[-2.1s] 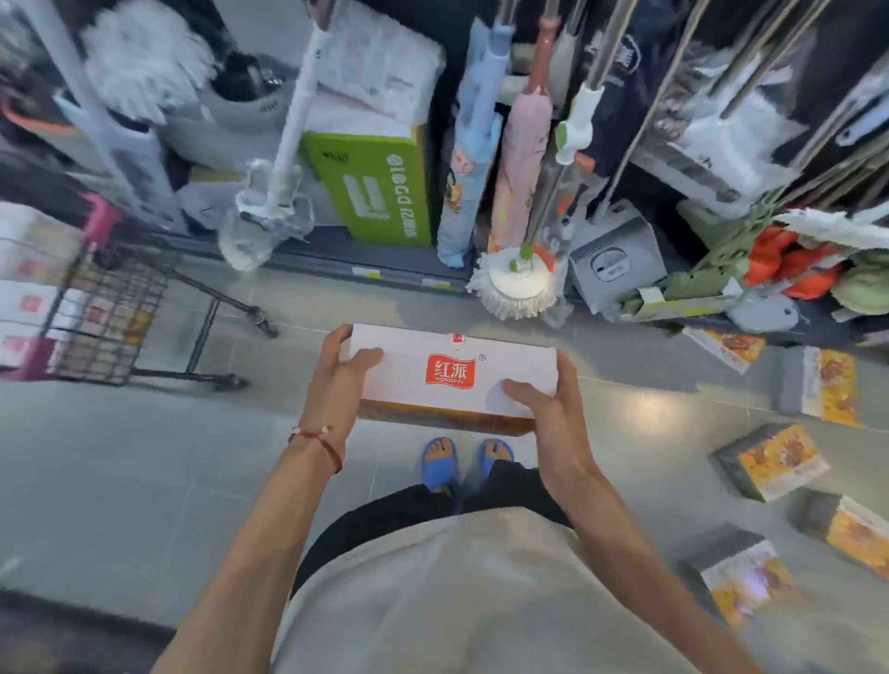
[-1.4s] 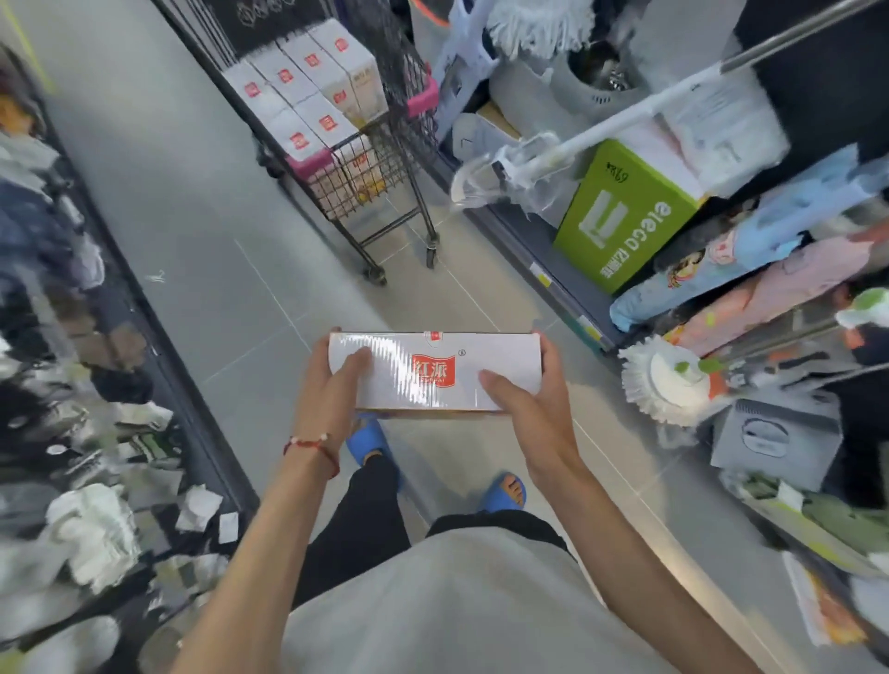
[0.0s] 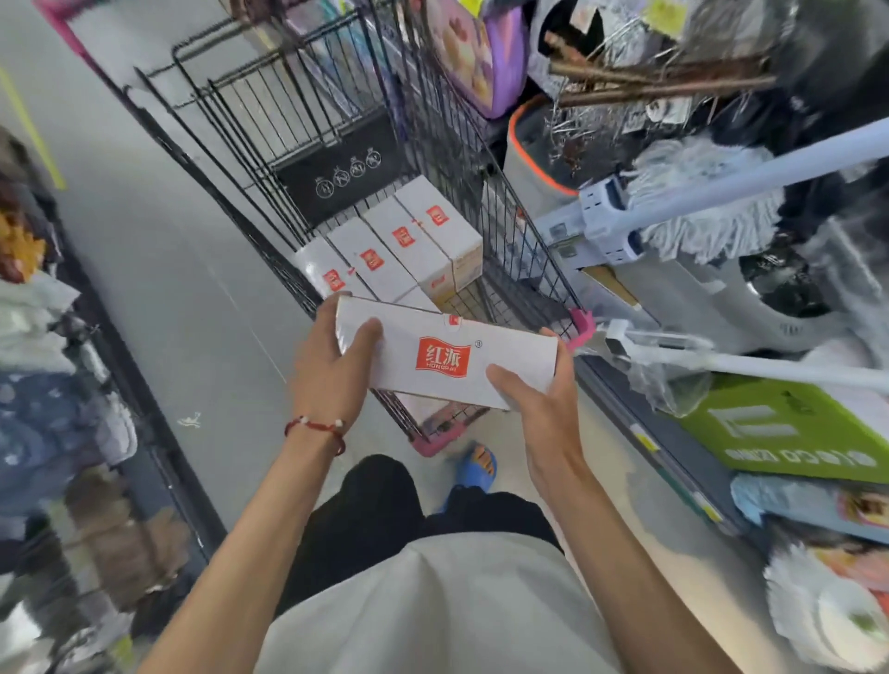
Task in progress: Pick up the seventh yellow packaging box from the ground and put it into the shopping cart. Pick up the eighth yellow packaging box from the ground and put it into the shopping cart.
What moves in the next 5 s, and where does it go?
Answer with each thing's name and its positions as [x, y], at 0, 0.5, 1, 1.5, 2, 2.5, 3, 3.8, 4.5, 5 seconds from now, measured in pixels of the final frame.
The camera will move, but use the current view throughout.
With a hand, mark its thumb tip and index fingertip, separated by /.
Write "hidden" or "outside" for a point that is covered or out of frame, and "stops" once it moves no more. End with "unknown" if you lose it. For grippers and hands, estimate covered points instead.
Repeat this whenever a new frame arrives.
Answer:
yellow and white snack box: [444, 356] [473, 276] [474, 293] [474, 311] [471, 305] [468, 308] [468, 308] hidden hidden hidden
left hand: [369, 320]/[356, 296] [438, 232]/[433, 215] [455, 257]/[453, 252] [462, 280]/[452, 269] [441, 279]/[431, 260] [452, 330]/[463, 326] [504, 402]/[517, 404] outside outside outside
right hand: [491, 372]/[536, 331] [495, 299]/[550, 293] [489, 312]/[539, 320] [483, 333]/[527, 344] [479, 342]/[509, 342] [519, 384]/[528, 370] [505, 521]/[526, 515] outside outside outside

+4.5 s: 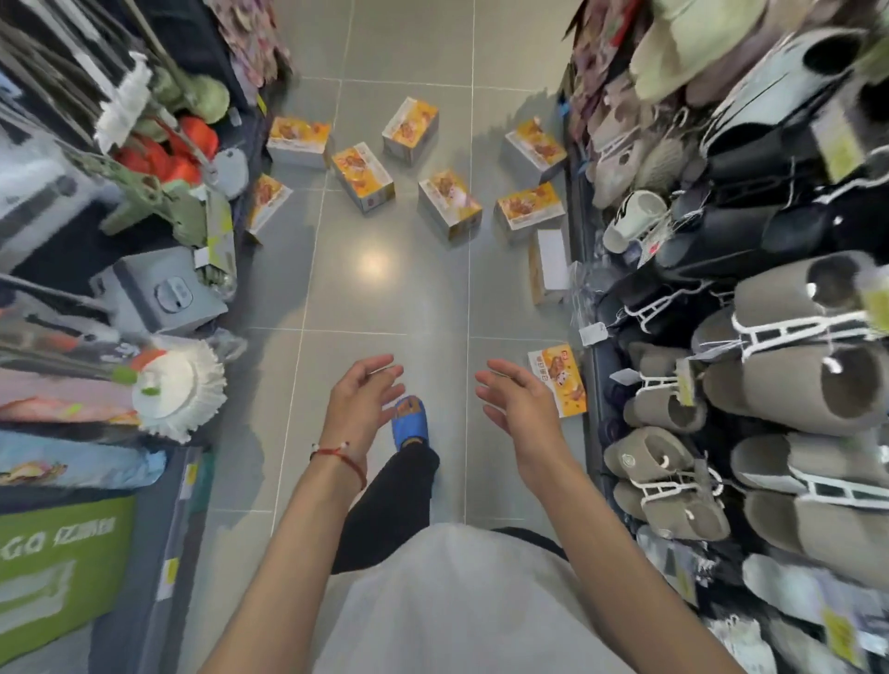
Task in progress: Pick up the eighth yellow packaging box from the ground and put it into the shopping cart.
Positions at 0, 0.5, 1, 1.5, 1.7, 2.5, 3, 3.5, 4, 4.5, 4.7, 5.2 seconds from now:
yellow and white snack box: [450, 204] [450, 204] [450, 204] [450, 204] [450, 204] [451, 205] [448, 209] [463, 153] [492, 80] outside outside [476, 66]
left hand: [393, 371]/[395, 358] [390, 143]/[394, 139] [416, 29]/[419, 32] [427, 32]/[430, 32] [436, 72]/[439, 72] [452, 163]/[440, 176] [453, 161]/[441, 183] [461, 95]/[446, 128] [482, 20]/[464, 36] outside outside outside
right hand: [488, 377]/[485, 364] [469, 175]/[469, 166] [491, 53]/[491, 43] [485, 58]/[487, 51] [490, 92]/[490, 87] [483, 204]/[472, 210] [482, 194]/[466, 212] [502, 120]/[499, 147] [534, 50]/[543, 65] outside outside [480, 52]/[494, 88]

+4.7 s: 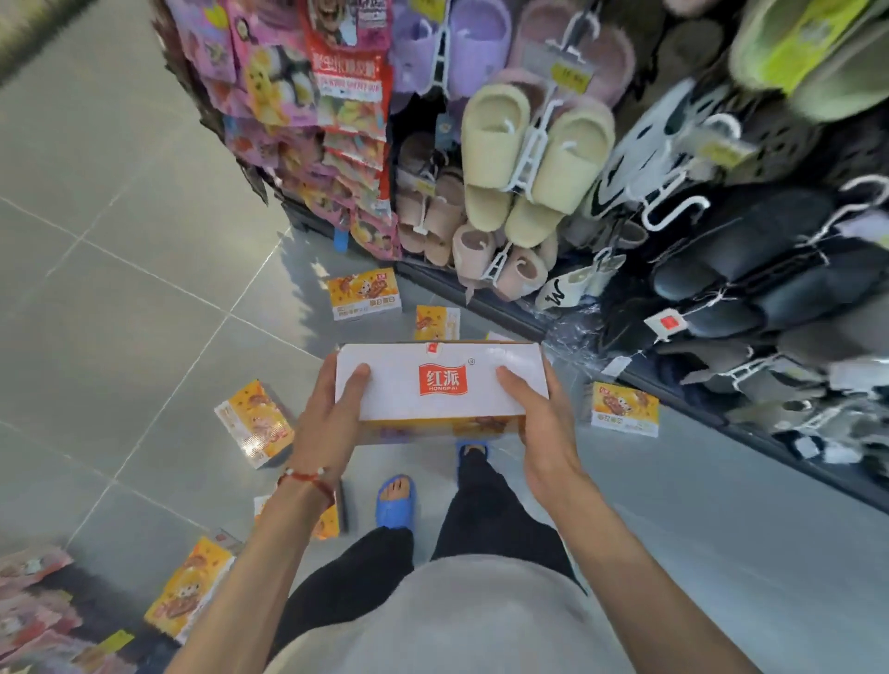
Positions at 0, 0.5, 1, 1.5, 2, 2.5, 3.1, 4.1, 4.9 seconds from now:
yellow and white snack box: [442, 389] [622, 535] outside outside outside outside outside outside outside
left hand: [357, 361]/[348, 344] [589, 474]/[573, 441] outside outside outside outside outside outside outside
right hand: [496, 372]/[516, 349] [689, 562]/[705, 545] outside outside outside outside outside outside outside

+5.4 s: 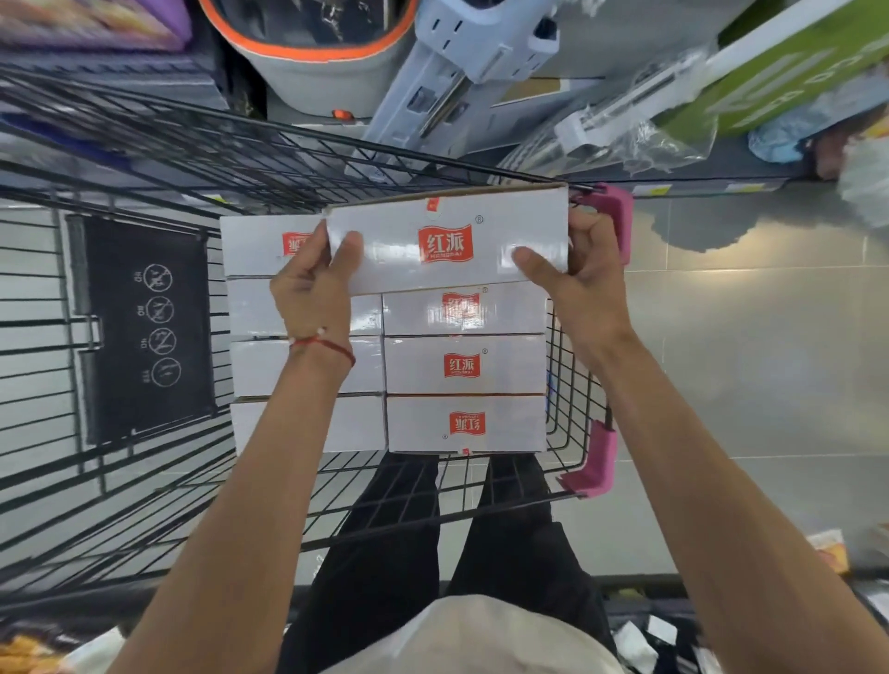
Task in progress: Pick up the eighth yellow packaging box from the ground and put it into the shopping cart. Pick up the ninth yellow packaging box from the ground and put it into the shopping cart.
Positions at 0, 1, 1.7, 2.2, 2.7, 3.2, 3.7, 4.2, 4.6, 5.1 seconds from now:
yellow and white snack box: [447, 242] [478, 244] [481, 260] [473, 251] stops
left hand: [356, 243]/[336, 230] [400, 229]/[402, 231] [412, 278]/[406, 255] [405, 291]/[393, 264] [555, 373]/[553, 345] outside outside outside outside outside
right hand: [517, 258]/[555, 225] [538, 267]/[570, 243] [535, 275]/[562, 253] [539, 283]/[547, 255] [657, 422]/[665, 394] outside outside outside outside outside

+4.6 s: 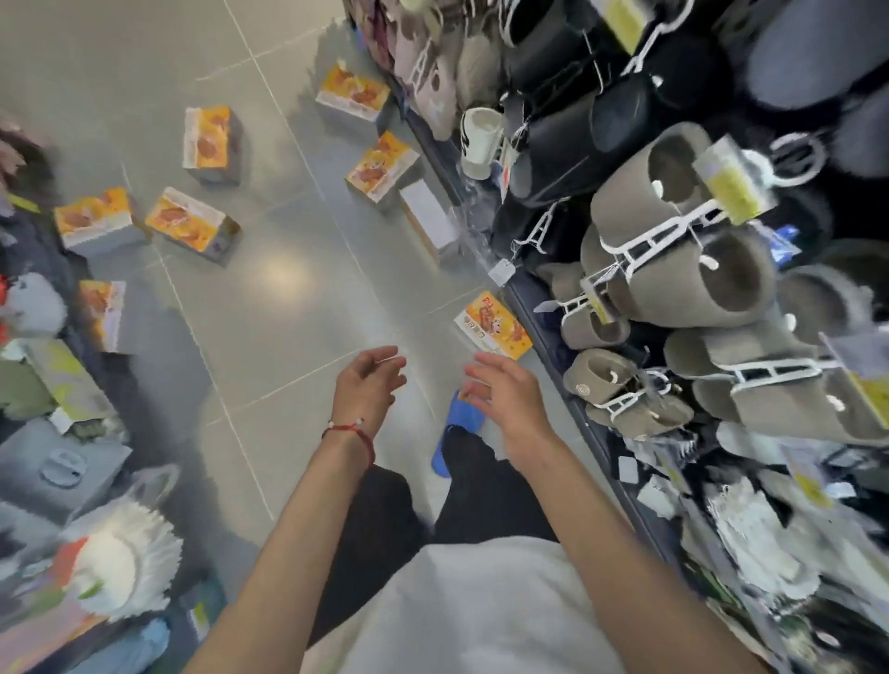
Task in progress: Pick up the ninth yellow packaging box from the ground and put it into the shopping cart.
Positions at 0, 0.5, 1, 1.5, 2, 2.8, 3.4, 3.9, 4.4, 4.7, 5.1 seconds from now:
yellow and white snack box: [492, 328] [492, 328] [492, 328] [495, 328] [485, 341] [423, 362] [384, 445] outside outside outside outside
left hand: [396, 361]/[398, 350] [412, 305]/[422, 304] [429, 329]/[432, 332] [466, 315]/[457, 307] [468, 322]/[465, 317] [405, 311]/[393, 311] [383, 360]/[378, 343] [518, 642]/[502, 591] outside outside outside
right hand: [473, 369]/[470, 356] [475, 325]/[476, 316] [476, 355]/[472, 357] [508, 339]/[516, 356] [494, 347]/[502, 358] [454, 371]/[462, 392] [403, 492]/[442, 512] outside outside outside outside

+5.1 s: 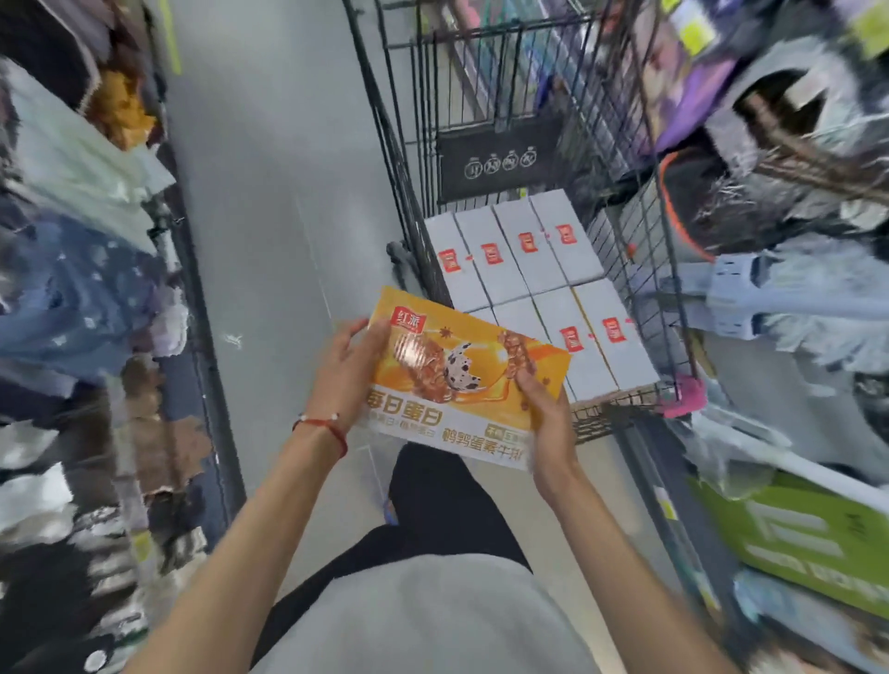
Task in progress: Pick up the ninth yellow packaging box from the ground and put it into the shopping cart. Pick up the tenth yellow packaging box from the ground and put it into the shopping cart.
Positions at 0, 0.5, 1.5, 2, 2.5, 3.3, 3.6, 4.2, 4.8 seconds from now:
yellow and white snack box: [463, 379] [495, 256] [578, 197] [586, 205] [579, 202] [579, 202] [579, 202] hidden hidden
left hand: [385, 323]/[384, 326] [458, 151]/[455, 168] [556, 145]/[558, 151] [565, 156]/[572, 154] [560, 148]/[544, 140] [550, 333]/[565, 339] [513, 563]/[534, 578] outside outside
right hand: [510, 375]/[516, 361] [537, 256]/[538, 263] [587, 200]/[612, 216] [585, 220]/[618, 231] [581, 221]/[600, 234] [540, 421]/[554, 426] [477, 645]/[499, 658] outside outside

